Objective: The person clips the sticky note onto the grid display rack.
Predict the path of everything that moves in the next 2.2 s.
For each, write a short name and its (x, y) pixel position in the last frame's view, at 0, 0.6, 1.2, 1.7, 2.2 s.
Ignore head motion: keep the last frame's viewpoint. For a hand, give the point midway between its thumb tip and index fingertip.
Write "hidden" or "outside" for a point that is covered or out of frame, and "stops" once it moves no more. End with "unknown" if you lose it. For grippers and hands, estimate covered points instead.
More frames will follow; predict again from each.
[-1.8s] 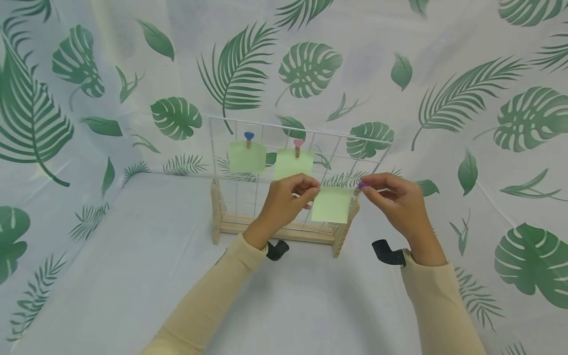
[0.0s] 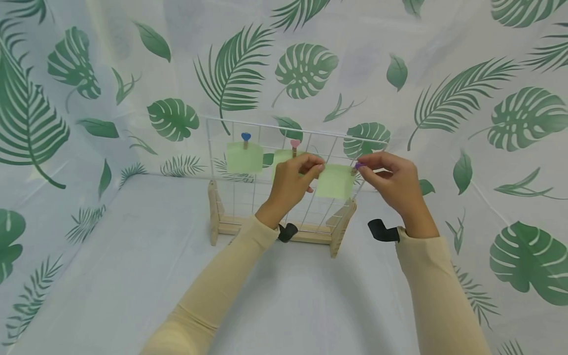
small wooden clip with purple heart: (356, 168) (356, 162) (353, 156) (352, 154) (345, 155)
right hand: (368, 165) (369, 160) (366, 153) (367, 151) (357, 150)

